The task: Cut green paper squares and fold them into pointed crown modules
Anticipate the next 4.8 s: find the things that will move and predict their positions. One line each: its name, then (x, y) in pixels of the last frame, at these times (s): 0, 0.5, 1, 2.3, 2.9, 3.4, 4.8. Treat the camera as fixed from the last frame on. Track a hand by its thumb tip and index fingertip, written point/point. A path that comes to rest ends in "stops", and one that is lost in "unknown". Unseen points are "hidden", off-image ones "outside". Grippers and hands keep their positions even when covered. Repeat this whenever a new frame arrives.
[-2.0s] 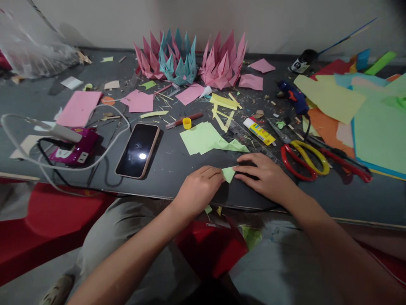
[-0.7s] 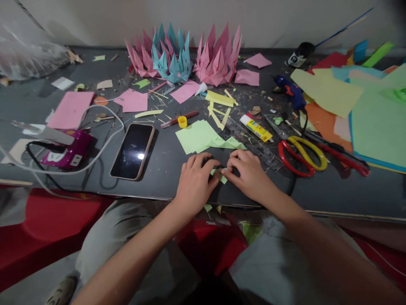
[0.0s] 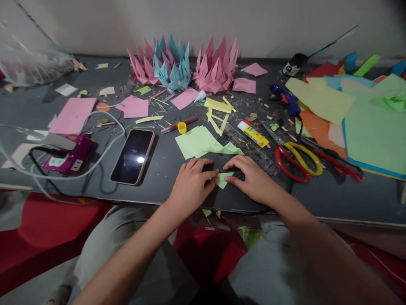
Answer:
folded green paper triangle: (223, 179) (223, 181) (227, 168) (227, 163) stops
zigzag strip of green paper modules: (227, 149) (227, 149) (227, 149) (226, 151) (216, 176) (216, 177) (223, 181)
yellow glue stick: (253, 134) (253, 134) (253, 134) (251, 133) (230, 167) (224, 170) (256, 153)
left hand: (215, 178)/(219, 174) (217, 181)/(223, 176) (232, 175)/(223, 170) (219, 153)/(224, 152) (215, 182)/(217, 180) (215, 181)/(217, 182) (213, 173)/(214, 176)
right hand: (226, 176)/(224, 171) (227, 179)/(225, 177) (230, 166)/(232, 157) (250, 138)/(253, 132) (226, 175)/(225, 165) (221, 179)/(218, 167) (259, 154)/(253, 137)

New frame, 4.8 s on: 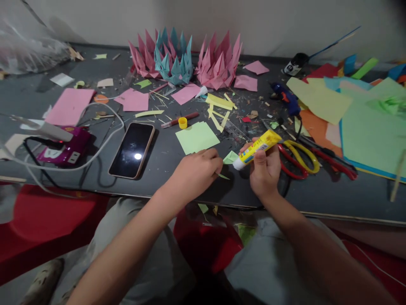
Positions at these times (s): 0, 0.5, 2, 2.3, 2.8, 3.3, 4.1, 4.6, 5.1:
folded green paper triangle: (231, 158) (231, 158) (231, 158) (231, 158) (230, 170) (228, 164) (228, 165) (228, 167) (230, 169)
zigzag strip of green paper modules: (223, 176) (220, 174) (215, 172) (214, 166) (213, 163) (212, 165) (213, 167) (213, 171) (208, 178)
yellow glue stick: (257, 149) (228, 159) (264, 118) stops
left hand: (213, 169)/(214, 172) (214, 180)/(217, 178) (212, 173)/(217, 173) (214, 169)/(216, 166) (213, 164)/(215, 161) (215, 165)/(218, 163) (217, 169)/(220, 166) (217, 172)/(221, 171) (221, 176)/(217, 183)
right hand: (260, 150)/(254, 134) (223, 165)/(223, 154) (252, 133)/(239, 144) (234, 157)/(235, 153) (231, 175)/(232, 175) (228, 171)/(231, 172) (223, 167)/(229, 169) (222, 169)/(228, 170) (221, 176)/(226, 159)

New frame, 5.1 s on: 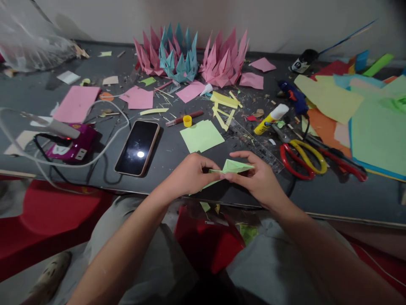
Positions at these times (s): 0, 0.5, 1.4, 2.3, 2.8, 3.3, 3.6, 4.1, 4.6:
folded green paper triangle: (236, 167) (243, 164) (269, 143) (267, 146) stops
zigzag strip of green paper modules: (213, 176) (212, 182) (241, 140) stops
light green paper square: hidden (202, 135) (197, 136) (224, 162) (222, 168) (223, 169) stops
left hand: (226, 175)/(222, 181) (226, 167)/(221, 174) (198, 146)/(197, 139) (216, 160)/(215, 153) (204, 163)/(214, 166) (209, 170)/(214, 170) (210, 171)/(215, 171) (220, 175)/(222, 171) (218, 177)/(225, 170)
right hand: (226, 174)/(231, 157) (234, 168)/(248, 158) (258, 144)/(270, 132) (231, 161)/(234, 163) (241, 165)/(228, 166) (241, 169)/(229, 168) (242, 169)/(229, 169) (239, 171)/(229, 170) (234, 174)/(224, 170)

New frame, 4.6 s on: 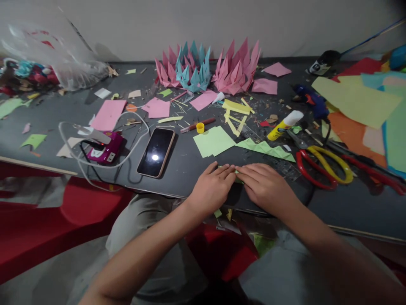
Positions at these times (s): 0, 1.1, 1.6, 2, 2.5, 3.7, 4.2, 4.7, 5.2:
light green paper square: (237, 175) (231, 172) (240, 170) (234, 177) (233, 177) (233, 179) (236, 180) (236, 183) (230, 179)
left hand: (230, 181)/(237, 174) (227, 169)/(229, 163) (232, 168)/(222, 177) (222, 166)/(218, 171) (229, 173)/(230, 171) (229, 179)/(231, 177) (232, 179)/(236, 173) (230, 178)/(231, 174) (220, 180)/(217, 181)
right hand: (246, 178)/(235, 174) (239, 171)/(234, 171) (248, 162)/(251, 169) (243, 170)/(246, 174) (242, 176)/(235, 172) (241, 177)/(234, 175) (241, 178)/(237, 177) (239, 172)/(229, 164) (237, 172)/(228, 163)

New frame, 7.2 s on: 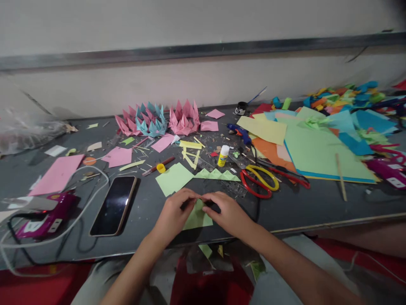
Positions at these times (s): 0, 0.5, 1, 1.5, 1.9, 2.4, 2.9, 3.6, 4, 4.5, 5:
light green paper square: (198, 215) (214, 206) (207, 198) (213, 203) (216, 203) (215, 203) (214, 201) (211, 200) (213, 200) (215, 201) (217, 202)
left hand: (195, 199)/(200, 201) (208, 197)/(207, 192) (203, 185)/(202, 187) (202, 197)/(206, 196) (212, 212)/(211, 205) (212, 216)/(212, 204) (210, 216)/(212, 216) (205, 224)/(214, 217) (207, 221)/(215, 214) (208, 219)/(215, 215) (210, 207)/(213, 195)
right hand: (204, 208)/(200, 201) (216, 192)/(209, 192) (226, 197)/(212, 192) (222, 212)/(215, 214) (222, 213)/(219, 217) (219, 207)/(221, 212) (219, 205)/(221, 210) (217, 204)/(220, 208) (216, 205)/(213, 198) (224, 205)/(221, 193) (224, 203)/(224, 198)

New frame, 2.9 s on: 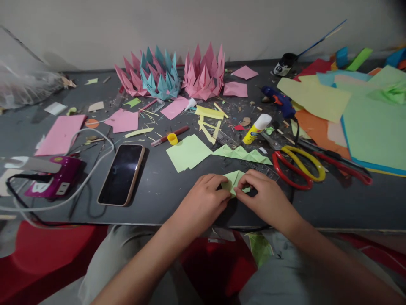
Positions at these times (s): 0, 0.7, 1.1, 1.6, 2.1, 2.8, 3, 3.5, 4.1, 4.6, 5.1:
light green paper square: (233, 182) (230, 181) (233, 181) (235, 182) (237, 183) (238, 195) (235, 197) (234, 199) (234, 200) stops
left hand: (228, 199)/(230, 199) (221, 207)/(232, 200) (223, 203)/(233, 196) (224, 202)/(233, 198) (228, 189)/(233, 175) (223, 194)/(227, 194) (223, 192)/(225, 192) (223, 191)/(224, 191) (225, 190)/(227, 185) (224, 192)/(227, 186) (231, 204)/(236, 197)
right hand: (239, 188)/(241, 193) (237, 186)/(240, 191) (235, 187)/(232, 179) (245, 188)/(243, 174) (246, 186)/(247, 180) (238, 181)/(238, 180) (236, 182)/(235, 184) (243, 192)/(231, 190) (242, 193)/(232, 192) (250, 193)/(235, 194) (246, 192)/(235, 193)

